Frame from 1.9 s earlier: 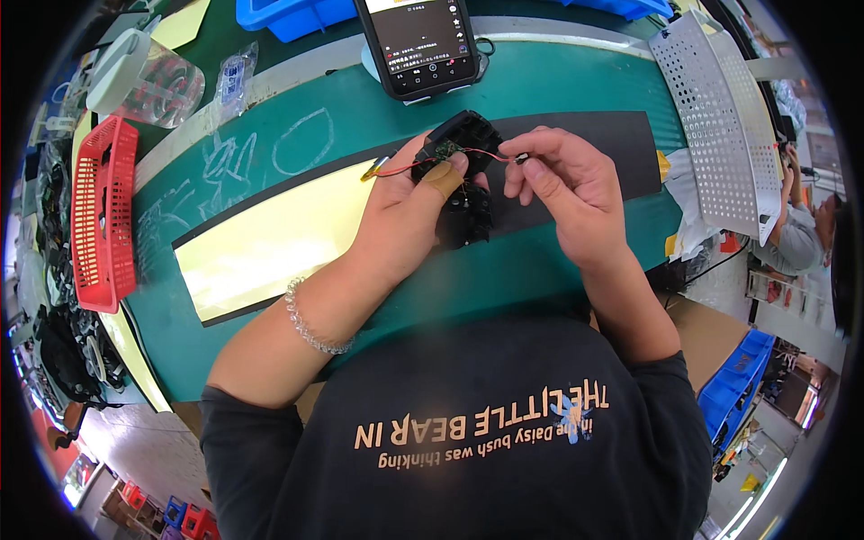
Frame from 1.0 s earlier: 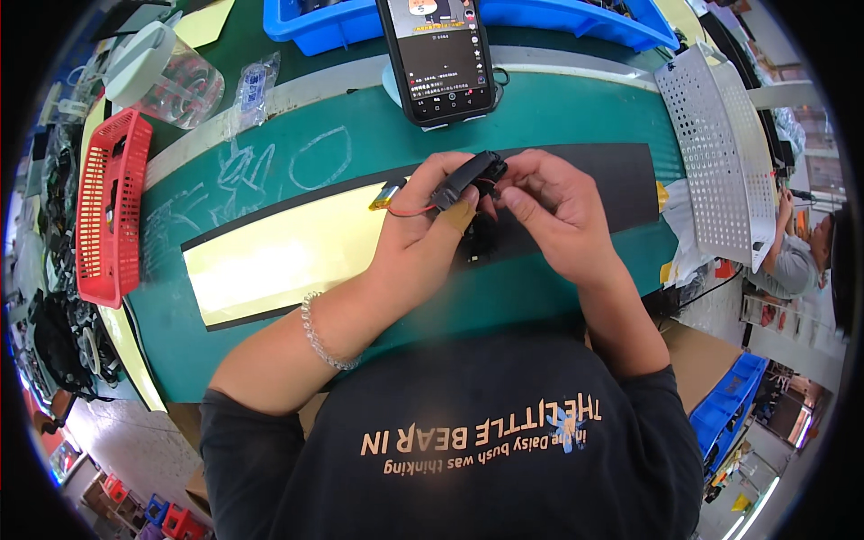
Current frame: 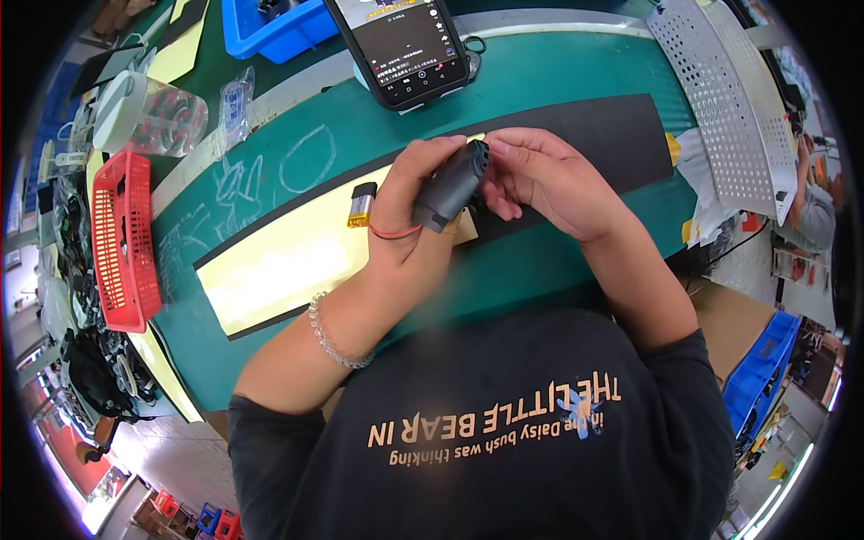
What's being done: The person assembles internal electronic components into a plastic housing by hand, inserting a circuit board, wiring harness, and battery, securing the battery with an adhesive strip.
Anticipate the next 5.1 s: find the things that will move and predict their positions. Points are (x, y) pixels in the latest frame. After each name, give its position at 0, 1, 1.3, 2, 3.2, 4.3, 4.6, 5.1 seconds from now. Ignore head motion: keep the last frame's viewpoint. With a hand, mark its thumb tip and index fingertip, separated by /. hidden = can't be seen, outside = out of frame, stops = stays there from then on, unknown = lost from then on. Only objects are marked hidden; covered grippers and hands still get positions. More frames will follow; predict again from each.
black plastic housing with wired circuit board: (454, 184) (445, 157) (447, 158) (451, 163) (456, 183) (451, 176) (457, 190) (473, 213)
silver battery with yellow tape: (362, 205) (370, 189) (372, 190) (372, 194) (379, 200) (372, 204) (374, 208) (381, 221)
left hand: (458, 188)/(465, 145) (457, 174)/(461, 145) (460, 167)/(463, 146) (465, 178)/(467, 159) (471, 195)/(473, 179) (464, 183)/(465, 173) (471, 199)/(475, 179) (471, 232)/(482, 198)
right hand: (493, 144)/(476, 174) (485, 151)/(485, 147) (485, 142)/(486, 139) (481, 141)/(489, 140) (484, 162)/(479, 157) (482, 159)/(481, 144) (486, 167)/(475, 157) (495, 198)/(488, 190)

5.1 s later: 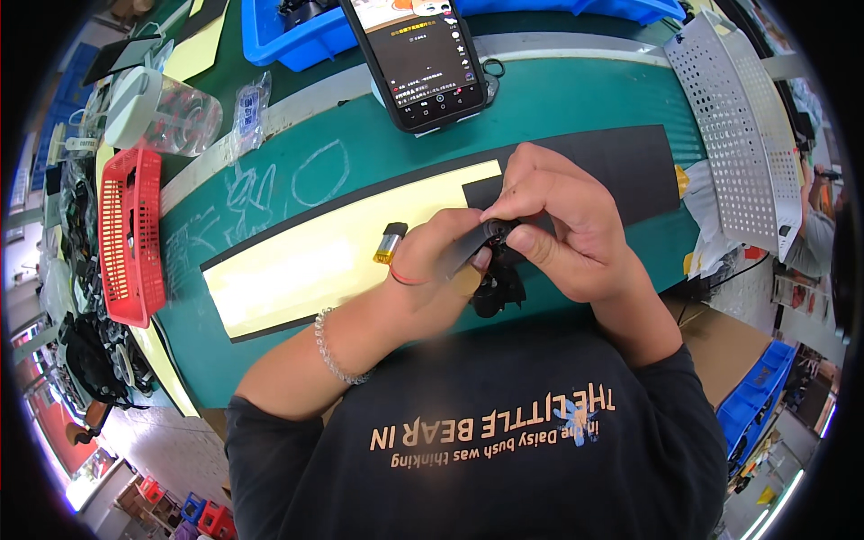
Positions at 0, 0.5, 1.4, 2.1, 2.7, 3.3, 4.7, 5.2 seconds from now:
black plastic housing with wired circuit board: (481, 243) (459, 201) (458, 185) (465, 209) (457, 188) (458, 191) (538, 313) (525, 275)
silver battery with yellow tape: (390, 243) (379, 233) (384, 217) (391, 229) (382, 223) (384, 222) (460, 261) (547, 207)
left hand: (477, 258)/(490, 228) (466, 213)/(467, 196) (470, 195)/(470, 182) (477, 216)/(473, 210) (467, 198)/(468, 188) (472, 206)/(470, 195) (517, 325)/(538, 317) (509, 287)/(527, 260)
right hand: (503, 233)/(498, 225) (477, 196)/(491, 169) (482, 162)/(473, 162) (499, 183)/(485, 195) (477, 188)/(492, 168) (480, 194)/(496, 180) (464, 254)/(447, 244) (552, 200)/(542, 182)

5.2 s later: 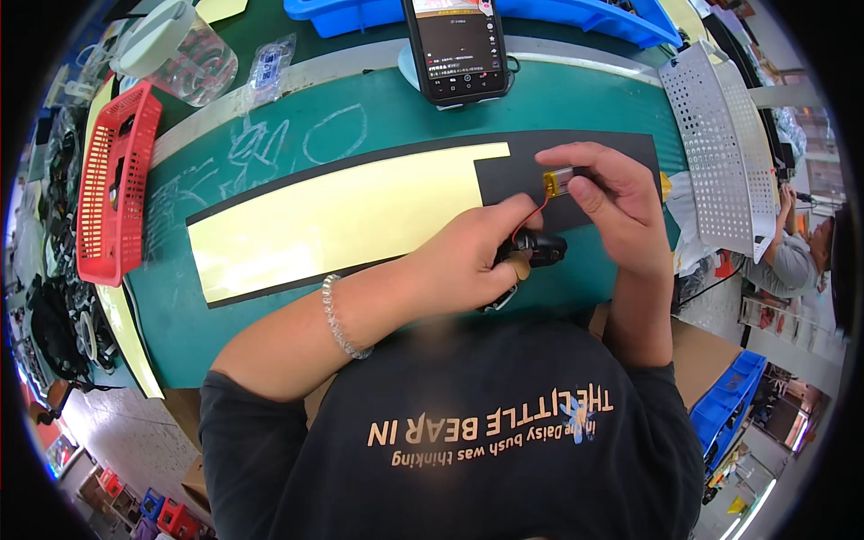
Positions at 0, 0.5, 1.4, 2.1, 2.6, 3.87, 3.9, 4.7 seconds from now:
black plastic housing with wired circuit board: (527, 254) (541, 273) (523, 238) (522, 237) (519, 239) (514, 227) (513, 223) (537, 235)
silver battery with yellow tape: (560, 182) (537, 226) (504, 190) (502, 191) (502, 192) (492, 180) (489, 176) (501, 190)
black adhesive foam strip: hidden hidden hidden (491, 168) hidden (580, 149) (579, 152) (517, 184)
left hand: (511, 265)/(529, 239) (516, 274)/(550, 256) (505, 251)/(537, 223) (505, 248)/(536, 228) (504, 252)/(536, 229) (503, 248)/(530, 220) (502, 244)/(530, 215) (505, 238)/(540, 207)
right hand: (564, 177)/(557, 160) (544, 221)/(526, 220) (497, 178)/(487, 155) (496, 176)/(487, 151) (501, 183)/(495, 162) (583, 141)/(584, 119) (584, 146)/(584, 123) (529, 172)/(551, 129)

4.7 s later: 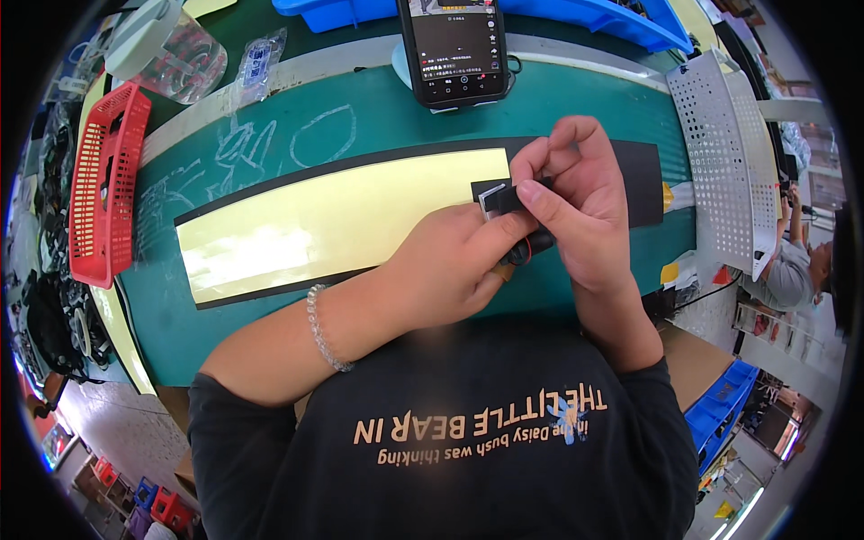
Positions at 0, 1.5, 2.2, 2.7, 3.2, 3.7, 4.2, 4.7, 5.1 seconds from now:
black plastic housing with wired circuit board: (529, 247) (523, 252) (528, 261) (527, 270) (525, 268) (530, 278) (533, 292) (514, 262) (499, 239)
silver battery with yellow tape: (494, 201) (492, 206) (498, 216) (507, 218) (496, 218) (501, 231) (509, 250) (529, 265) (549, 191)
black adhesive foam strip: (510, 197) (507, 202) (511, 210) (521, 212) (510, 212) (508, 232) (511, 257) (532, 261) (557, 197)
left hand: (497, 248)/(534, 219) (504, 267)/(527, 230) (499, 264)/(537, 237) (497, 266)/(542, 244) (500, 263)/(539, 237) (511, 271)/(532, 263) (527, 288)/(527, 275) (514, 295)/(535, 286) (504, 246)/(505, 209)
right hand: (524, 184)/(550, 140) (516, 193)/(548, 151) (504, 212)/(500, 199) (521, 220)/(510, 211) (535, 215)/(540, 207) (529, 225)/(531, 215) (527, 253)/(523, 234) (521, 294)/(529, 257) (552, 202)/(562, 183)

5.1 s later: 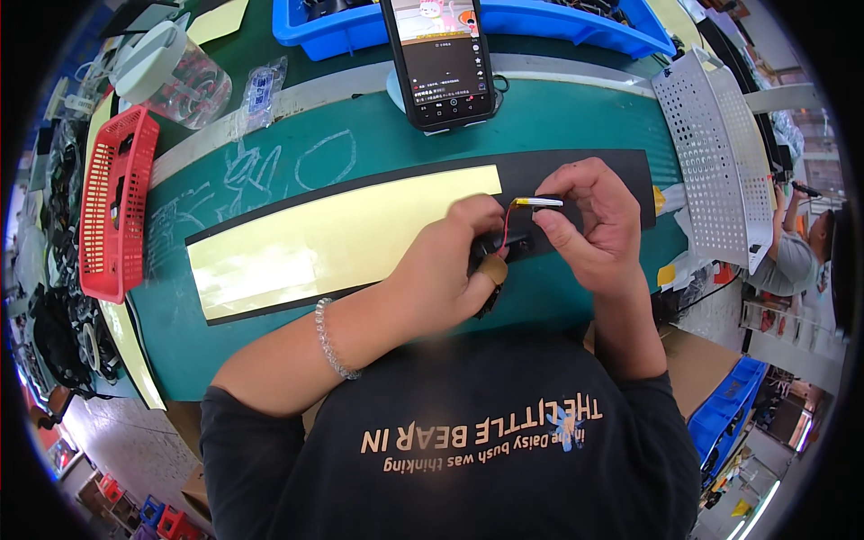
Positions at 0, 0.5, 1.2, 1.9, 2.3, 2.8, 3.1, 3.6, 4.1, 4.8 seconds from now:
black plastic housing with wired circuit board: (494, 251) (478, 219) (499, 203) (487, 191) (482, 185) (484, 200) (481, 198) (474, 186) (485, 196) (485, 197)
silver battery with yellow tape: (537, 202) (520, 209) (546, 196) (538, 194) (540, 189) (536, 185) (526, 185) (510, 185) (503, 186) (499, 190)
left hand: (499, 258)/(498, 222) (482, 222)/(480, 205) (505, 221)/(513, 184) (491, 199)/(495, 188) (477, 183)/(488, 174) (485, 208)/(492, 194) (485, 208)/(490, 189) (481, 198)/(489, 183) (487, 199)/(503, 190) (484, 205)/(499, 200)
right hand: (541, 213)/(549, 194) (517, 227)/(509, 192) (521, 201)/(519, 181) (506, 197)/(511, 183) (522, 192)/(522, 189) (513, 209)/(509, 199) (490, 194)/(499, 182) (491, 193)/(503, 174) (505, 195)/(511, 180) (505, 194)/(514, 188)

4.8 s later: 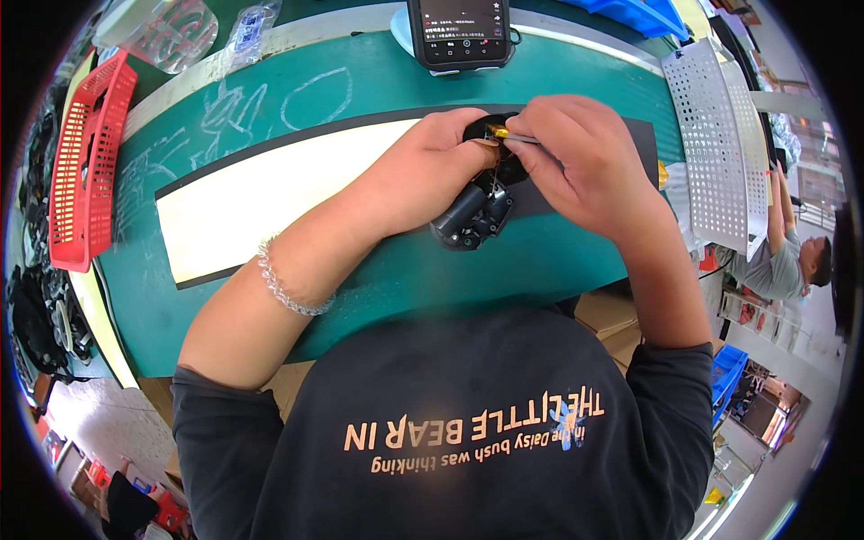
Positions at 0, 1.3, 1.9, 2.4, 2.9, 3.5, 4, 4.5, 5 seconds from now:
black plastic housing with wired circuit board: (494, 146) (479, 145) (483, 151) (500, 150) (761, 100) (716, 87) hidden hidden hidden
silver battery with yellow tape: (514, 136) (476, 109) (486, 134) (495, 138) hidden hidden hidden hidden hidden
left hand: (493, 153)/(508, 151) (467, 134)/(496, 146) (470, 155)/(481, 145) (480, 152)/(489, 131) (498, 136)/(505, 138) (487, 138)/(499, 138) (493, 152)/(509, 148) (495, 147)/(509, 145) (501, 139)/(513, 142)
right hand: (521, 142)/(532, 135) (502, 115)/(514, 114) (513, 123)/(506, 145) (507, 142)/(505, 129) (786, 120)/(775, 110) (720, 82)/(714, 79) (716, 36)/(728, 29) outside outside

